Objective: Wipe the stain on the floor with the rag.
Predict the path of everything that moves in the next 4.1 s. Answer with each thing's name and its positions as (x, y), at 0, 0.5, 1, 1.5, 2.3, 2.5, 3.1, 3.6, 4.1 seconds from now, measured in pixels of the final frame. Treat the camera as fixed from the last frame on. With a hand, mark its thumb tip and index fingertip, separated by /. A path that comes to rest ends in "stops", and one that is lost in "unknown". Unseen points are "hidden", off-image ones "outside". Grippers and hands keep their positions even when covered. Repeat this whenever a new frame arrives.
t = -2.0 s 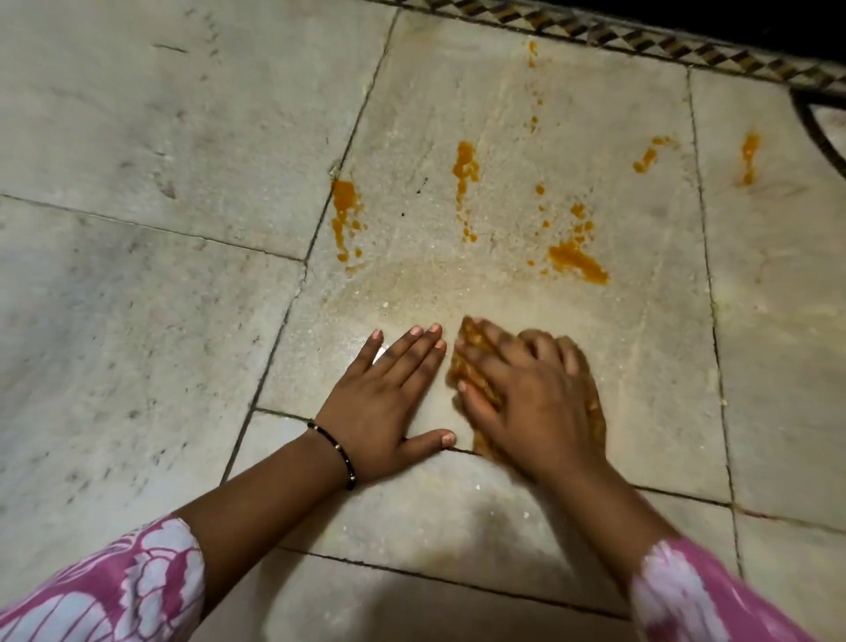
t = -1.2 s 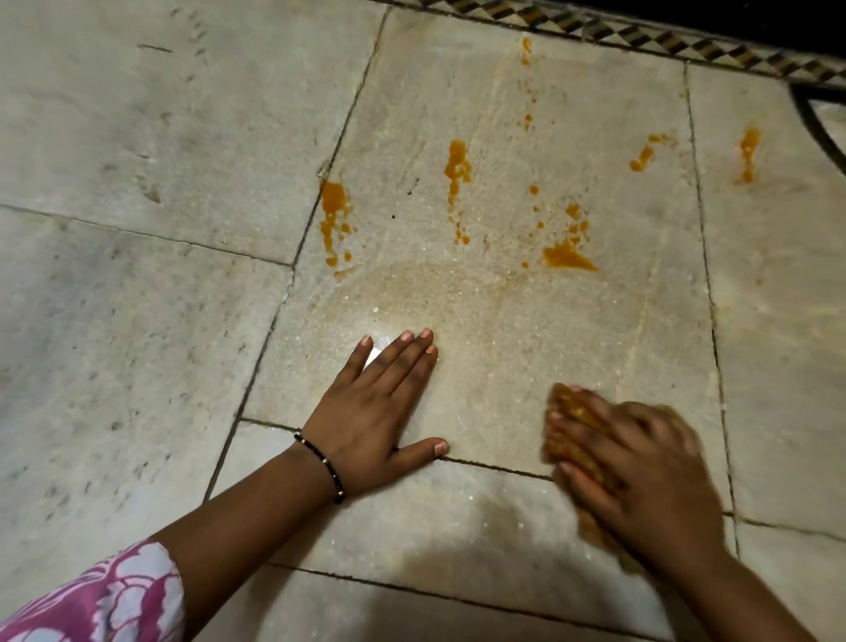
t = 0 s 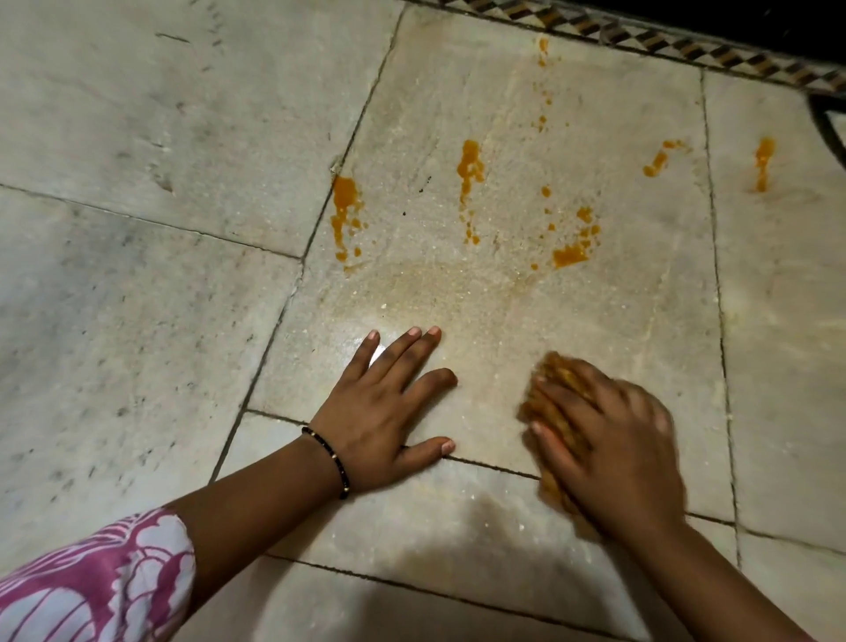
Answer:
orange-brown patterned rag: (582, 439) (566, 384) (581, 310) (627, 272) (518, 267) (568, 391) (575, 384) (572, 390) (625, 361)
right hand: (539, 423)/(544, 383) (512, 364)/(518, 335) (527, 293)/(536, 270) (590, 229)/(607, 218) (464, 257)/(461, 231) (509, 391)/(491, 342) (628, 362)/(628, 339) (559, 493)/(584, 394) (772, 267)/(763, 260)

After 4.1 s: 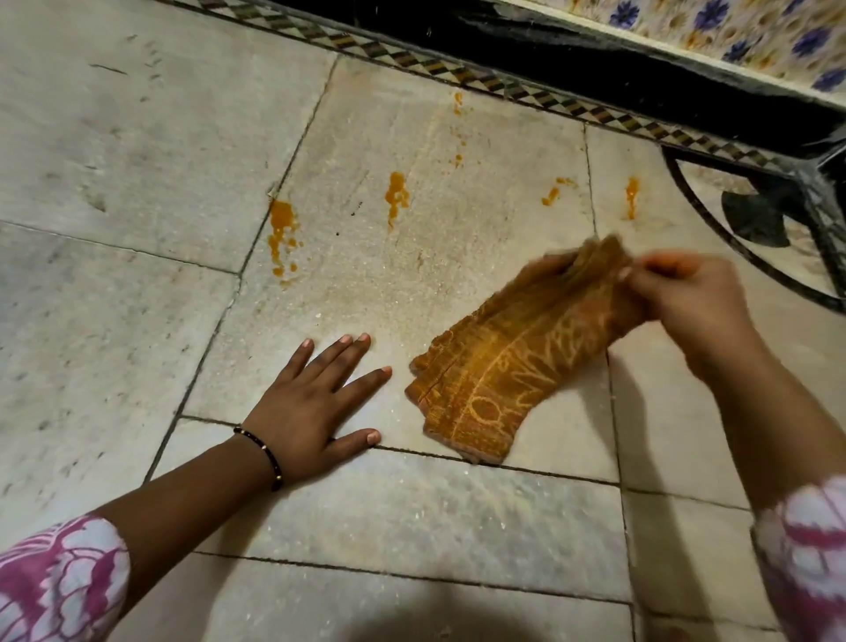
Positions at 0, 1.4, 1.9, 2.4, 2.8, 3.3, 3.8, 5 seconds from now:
orange-brown patterned rag: (522, 351) (462, 405) (380, 377) (423, 432) (336, 373) (372, 413) (446, 316) (339, 269)
left hand: (380, 424)/(386, 365) (380, 427)/(385, 366) (261, 336)/(230, 290) (225, 336)/(177, 298) (189, 331)/(172, 300) (205, 333)/(176, 301) (208, 335)/(173, 298) (279, 307)/(218, 257)
right hand: (616, 270)/(609, 265) (428, 383)/(453, 331) (337, 343)/(357, 295) (376, 445)/(380, 366) (270, 386)/(240, 328) (303, 427)/(284, 364) (400, 291)/(404, 243) (291, 240)/(285, 195)

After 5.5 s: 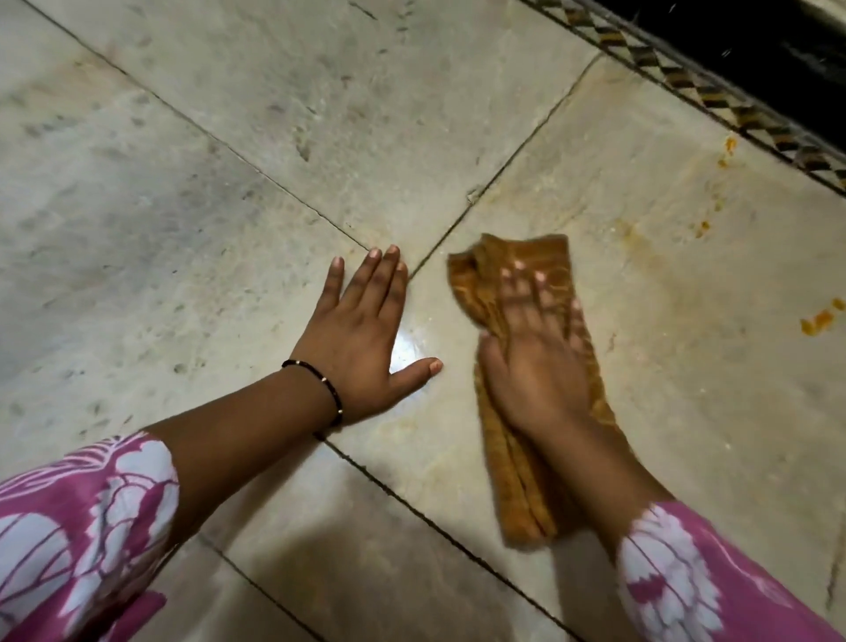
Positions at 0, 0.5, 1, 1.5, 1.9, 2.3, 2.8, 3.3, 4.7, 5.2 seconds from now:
orange-brown patterned rag: (531, 387) (626, 273) (646, 314) (735, 406) (699, 307) (750, 443) (768, 357) outside outside outside
left hand: (441, 352)/(400, 259) (456, 336)/(411, 251) (627, 275)/(586, 207) (612, 298)/(577, 231) (600, 291)/(579, 231) (603, 296)/(580, 232) (596, 291)/(579, 232) (593, 307)/(575, 235) (831, 402)/(793, 322) (834, 412)/(797, 318)
right hand: (486, 323)/(514, 262) (586, 226)/(596, 176) (606, 266)/(609, 212) (683, 393)/(690, 350) (671, 265)/(682, 215) (709, 442)/(704, 396) (734, 310)/(747, 264) outside outside outside

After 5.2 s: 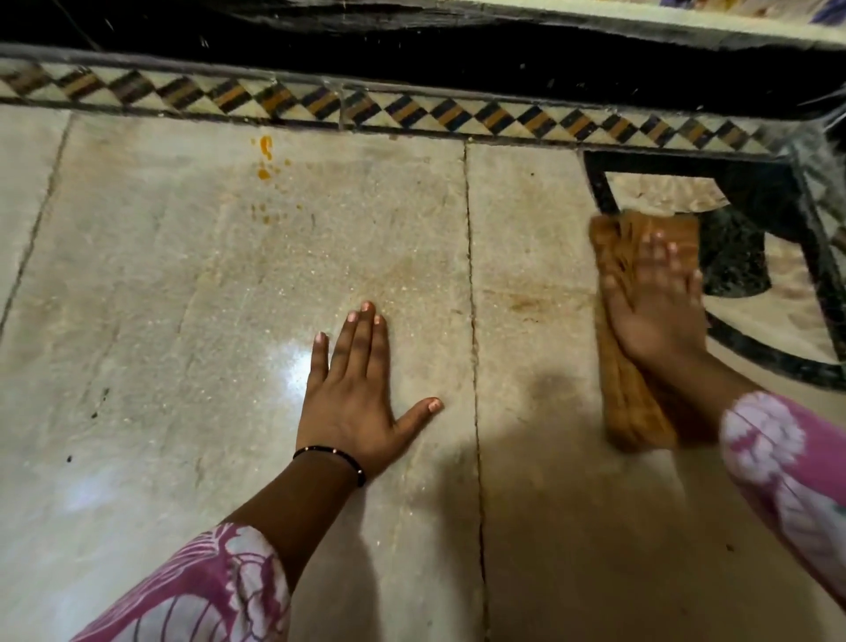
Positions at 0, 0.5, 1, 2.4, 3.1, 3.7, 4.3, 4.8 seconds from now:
orange-brown patterned rag: (650, 331) (610, 430) (504, 227) (664, 489) (460, 525) (263, 400) (433, 409) (289, 445)
left hand: (435, 389)/(377, 312) (435, 390)/(377, 314) (435, 390)/(377, 314) (436, 396)/(378, 313) (162, 435)/(225, 325) (139, 405)/(136, 325) stops
right hand: (610, 275)/(646, 235) (553, 410)/(554, 344) (459, 192)/(483, 147) (642, 424)/(685, 378) (392, 514)/(409, 446) (190, 370)/(205, 303) (398, 344)/(444, 295) (222, 435)/(240, 369)

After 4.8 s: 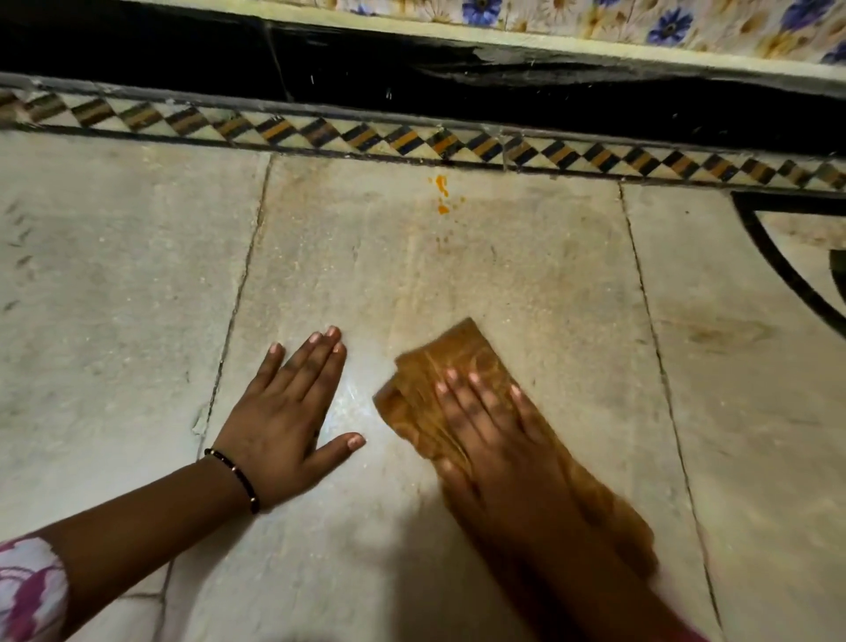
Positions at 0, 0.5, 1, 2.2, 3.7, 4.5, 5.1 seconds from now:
orange-brown patterned rag: (513, 470) (476, 401) (571, 424) (521, 474) (530, 299) (512, 343) (434, 298)
left hand: (362, 429)/(340, 348) (362, 429)/(339, 347) (361, 429)/(339, 347) (360, 430)/(340, 345) (372, 349)/(336, 265) (371, 345)/(322, 246) (370, 350)/(319, 241)
right hand: (444, 458)/(446, 393) (415, 357)/(445, 300) (526, 361)/(568, 312) (450, 469)/(449, 402) (486, 264)/(489, 217) (448, 312)/(458, 259) (358, 307)/(351, 259)

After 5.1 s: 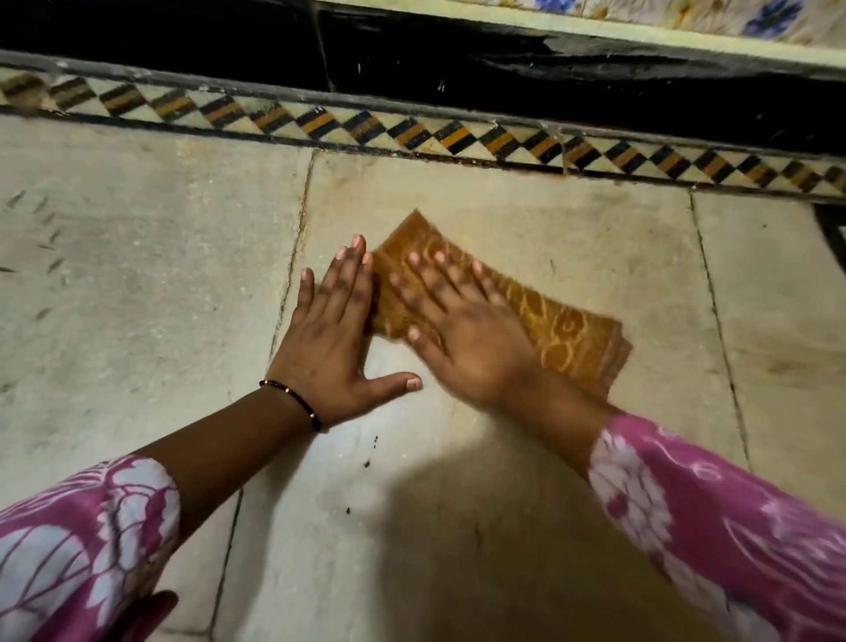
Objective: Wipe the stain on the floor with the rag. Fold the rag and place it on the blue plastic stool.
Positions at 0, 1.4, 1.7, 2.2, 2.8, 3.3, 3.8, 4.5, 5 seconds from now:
orange-brown patterned rag: (492, 318) (634, 368) (757, 514) (507, 499) (417, 398) (657, 415) (748, 539) (687, 454) hidden
left hand: (426, 375)/(371, 254) (496, 429)/(471, 320) (498, 429)/(469, 320) (369, 473)/(330, 372) (339, 473)/(290, 378) (384, 516)/(338, 400) (459, 440)/(445, 343) (471, 437)/(429, 333) unknown
right hand: (409, 325)/(401, 272) (557, 348)/(577, 293) (682, 449)/(712, 386) (417, 534)/(405, 451) (329, 420)/(327, 347) (581, 366)/(607, 307) (666, 517)/(669, 430) (637, 487)/(587, 424) unknown

